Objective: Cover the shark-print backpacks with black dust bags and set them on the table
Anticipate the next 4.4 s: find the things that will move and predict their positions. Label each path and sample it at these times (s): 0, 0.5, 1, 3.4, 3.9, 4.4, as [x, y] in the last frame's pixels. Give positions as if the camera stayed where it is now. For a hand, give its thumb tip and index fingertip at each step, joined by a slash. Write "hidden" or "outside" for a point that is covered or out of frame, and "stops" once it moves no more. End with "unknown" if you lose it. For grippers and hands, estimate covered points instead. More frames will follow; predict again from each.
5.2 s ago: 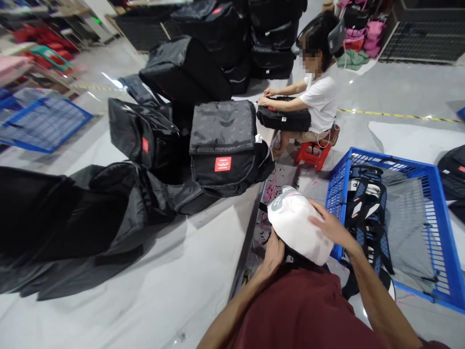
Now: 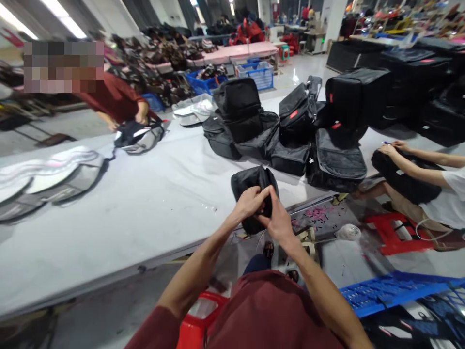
blue checkered shark backpack with black lining: [254, 196] [265, 182] [263, 180] [269, 180] [271, 177] [272, 177]
left hand: [273, 189]/[263, 199] [258, 193]/[252, 183] [255, 200]/[256, 190] [256, 195]/[256, 190] [259, 197]/[259, 192] [261, 194]/[260, 193]
right hand: [256, 215]/[270, 186] [267, 181]/[280, 166] [270, 171]/[280, 160] unknown

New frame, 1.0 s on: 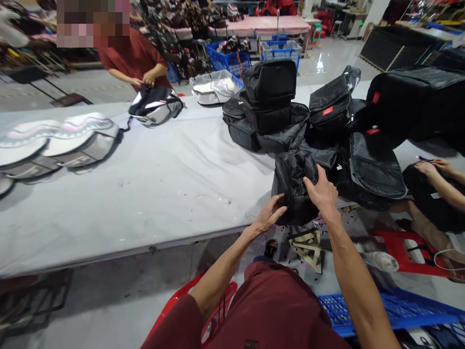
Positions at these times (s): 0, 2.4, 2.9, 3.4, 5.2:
blue checkered shark backpack with black lining: [296, 186] [305, 189] [308, 186] [307, 185] [338, 262]
left hand: [287, 208]/[286, 196] [288, 203]/[287, 196] [291, 205]/[292, 201] [294, 203]/[292, 201] [308, 274]/[314, 274]

